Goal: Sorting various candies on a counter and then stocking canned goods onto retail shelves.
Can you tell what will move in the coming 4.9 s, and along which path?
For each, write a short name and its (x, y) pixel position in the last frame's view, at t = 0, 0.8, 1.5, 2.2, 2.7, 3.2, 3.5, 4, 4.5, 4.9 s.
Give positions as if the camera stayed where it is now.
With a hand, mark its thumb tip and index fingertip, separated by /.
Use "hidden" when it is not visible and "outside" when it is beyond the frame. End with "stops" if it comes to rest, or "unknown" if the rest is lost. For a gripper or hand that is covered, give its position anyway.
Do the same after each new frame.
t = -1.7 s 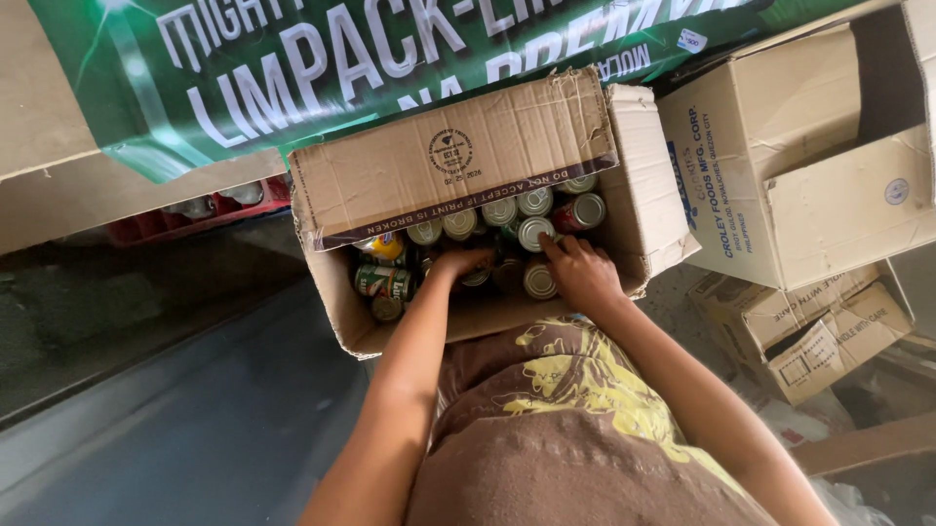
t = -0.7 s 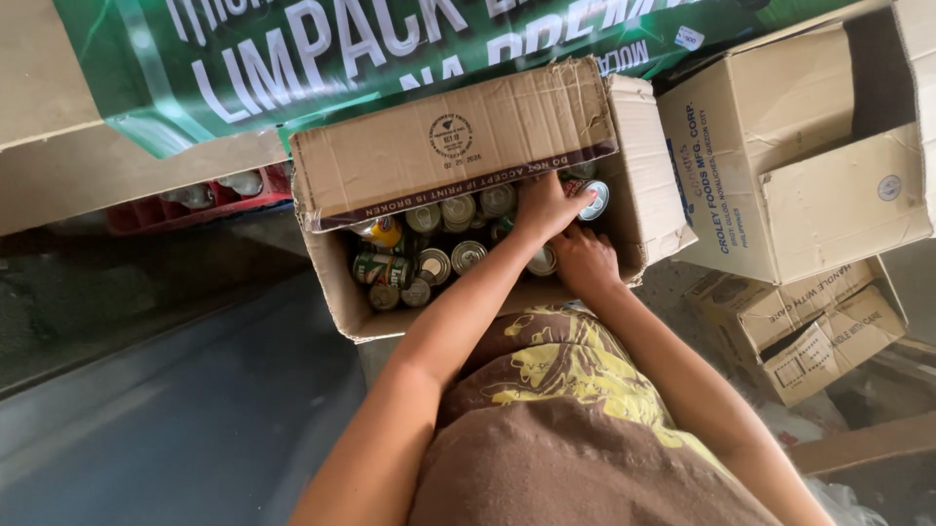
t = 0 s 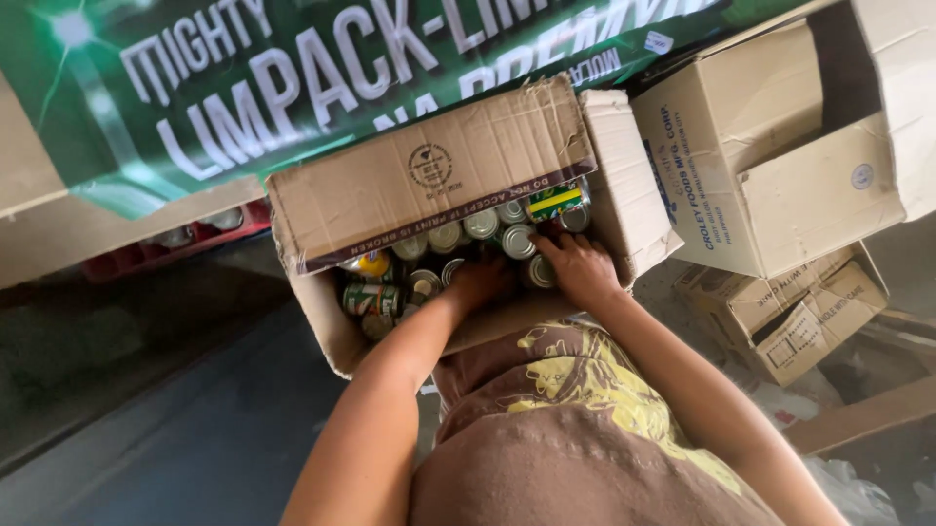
blue Angel Evaporada can: hidden hidden hidden hidden hidden hidden hidden (460, 289) (477, 275) hidden
left hand: (500, 277)/(502, 267) (512, 301)/(502, 225) unknown
right hand: (559, 258)/(534, 235) (553, 246)/(535, 227) (537, 238)/(519, 225) (515, 264)/(503, 253) (549, 258)/(534, 242) (537, 263)/(523, 234) (536, 264)/(518, 235) (529, 272)/(518, 244) (481, 346)/(498, 219) (495, 303)/(598, 161)

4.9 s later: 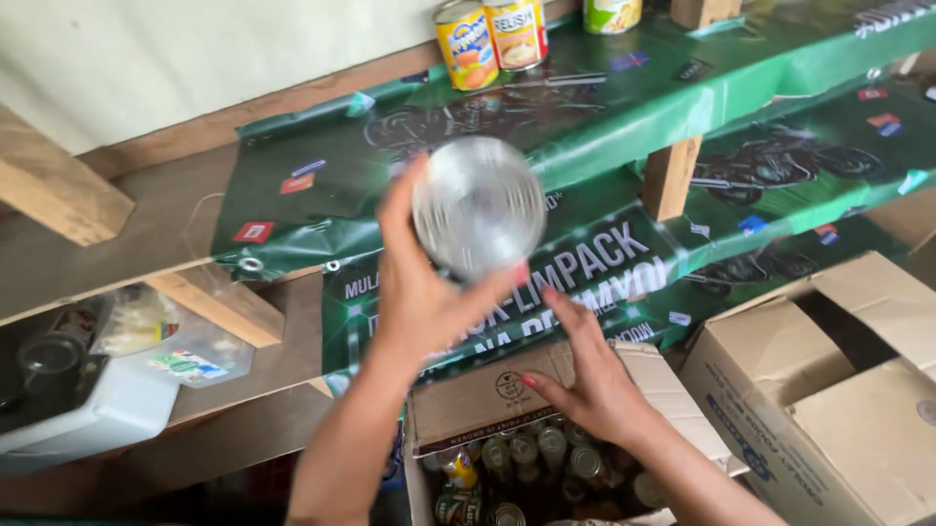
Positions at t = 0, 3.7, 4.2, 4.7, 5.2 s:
blue Angel Evaporada can: (477, 209) hidden hidden hidden (400, 36)
blue and green Angel Kremdensada can: hidden hidden (547, 495) (536, 454) (533, 401)
right hand: (530, 387)/(551, 302) (554, 517)/(530, 495) (562, 516)/(534, 482) (558, 480)/(535, 416) (588, 442)/(512, 347)

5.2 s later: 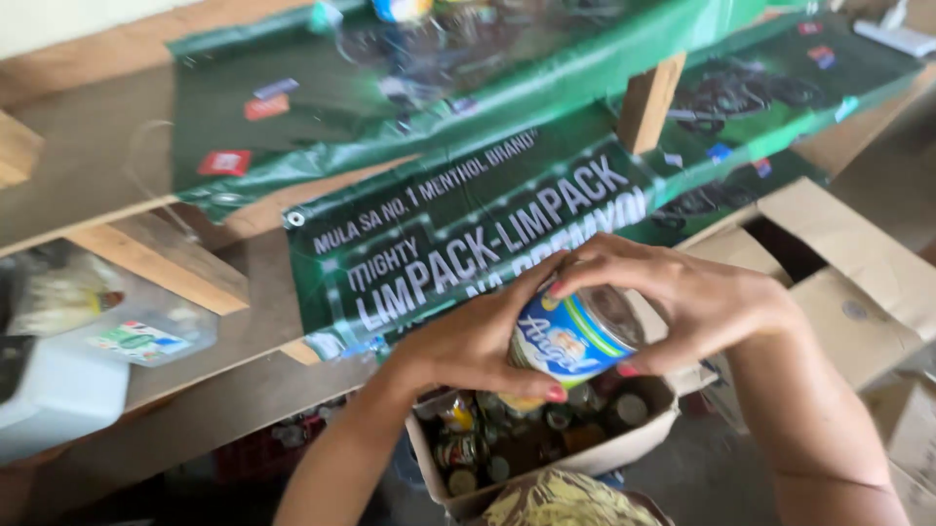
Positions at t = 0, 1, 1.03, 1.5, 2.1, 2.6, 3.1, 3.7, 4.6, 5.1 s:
orange Argentina can: (411, 7) (411, 7) (411, 7) (411, 7) (411, 7) (411, 7) (411, 7) (411, 7) outside outside
blue and green Angel Kremdensada can: (572, 338) outside outside outside outside outside outside outside outside outside
left hand: (547, 397)/(553, 251) outside outside outside outside outside outside outside outside outside
right hand: (626, 369)/(552, 288) (691, 254)/(677, 217) (701, 247)/(687, 210) outside outside outside outside outside outside outside

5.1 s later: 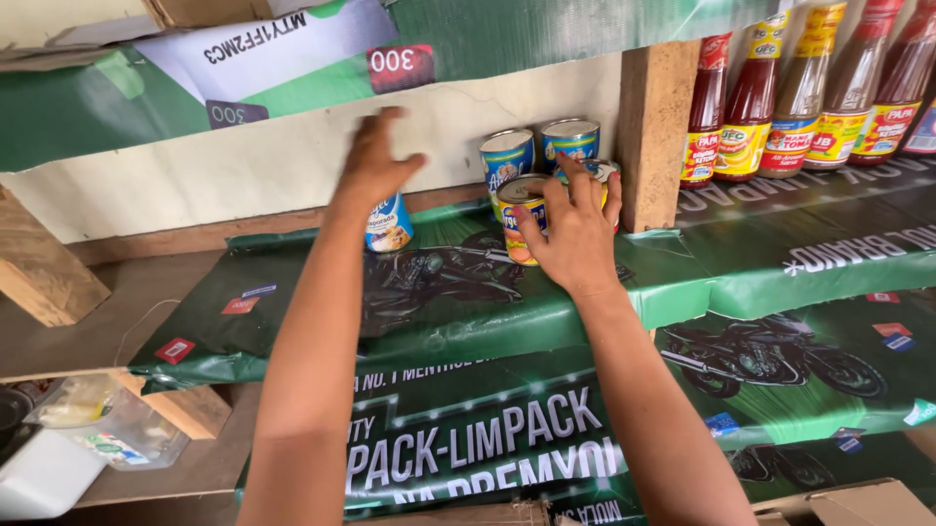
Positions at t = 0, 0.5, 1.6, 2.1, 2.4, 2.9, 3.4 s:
orange Argentina can: (522, 219) (529, 216) (551, 94) (570, 88) stops
yellow and red Relish can: (592, 187) (601, 183) (586, 183) (586, 182) (582, 188) (574, 204) (505, 98)
blue Angel Evaporada can: (386, 222) (460, 195) (459, 182) stops
left hand: (430, 173)/(401, 118) (470, 183)/(427, 150) (569, 95)/(530, 62) (596, 96)/(550, 68) (561, 163)/(552, 108) (585, 218)/(550, 160) (532, 101)/(477, 72)
right hand: (519, 212)/(535, 186) (511, 218)/(558, 162) (564, 210)/(596, 161) (571, 202)/(590, 173) (580, 198)/(588, 178) (619, 175)/(619, 168) (568, 201)/(582, 179)

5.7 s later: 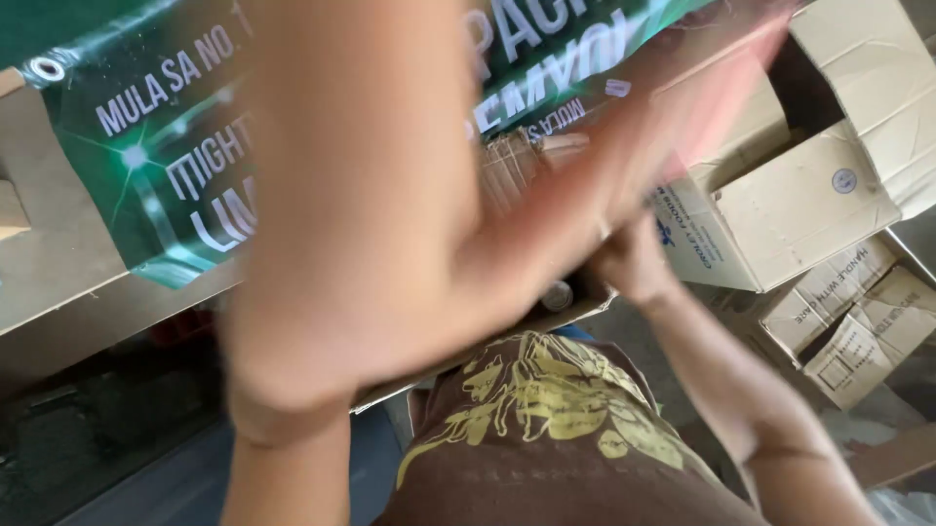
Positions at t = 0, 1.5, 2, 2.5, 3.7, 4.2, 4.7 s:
small green can with yellow stripe: hidden (533, 226) (539, 235) (555, 276) (480, 8) hidden hidden
right hand: (600, 219)/(588, 205) (529, 210)/(534, 238) (527, 227)/(534, 237) (566, 259)/(532, 256) (500, 35)/(495, 3) outside (506, 132)/(495, 90)

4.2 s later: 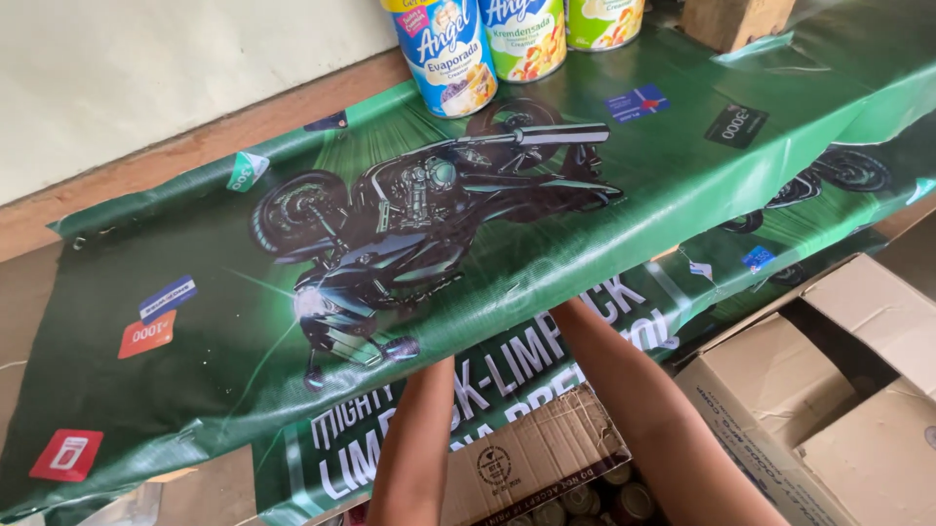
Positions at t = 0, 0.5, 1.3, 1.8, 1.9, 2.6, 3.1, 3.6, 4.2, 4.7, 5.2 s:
red Lucky 7 can: hidden hidden hidden outside outside outside (418, 486) (422, 359) (422, 375) (273, 341) (255, 369)
slim yellow and green can: hidden hidden hidden hidden hidden hidden hidden (562, 523) (546, 509) outside hidden
left hand: (468, 249)/(456, 226) (505, 399)/(491, 368) outside/(514, 509) outside/(560, 512) outside/(571, 514) outside (441, 502)/(421, 451) (445, 370)/(415, 351) (452, 381)/(398, 349) (277, 329)/(264, 323) outside
right hand: (529, 282)/(523, 267) (572, 398)/(561, 366) outside/(573, 503) (603, 524)/(604, 505) (605, 525)/(598, 507) (572, 501)/(581, 463) outside/(578, 474) outside/(589, 478) (580, 509)/(566, 465) outside/(643, 495) outside/(583, 482)

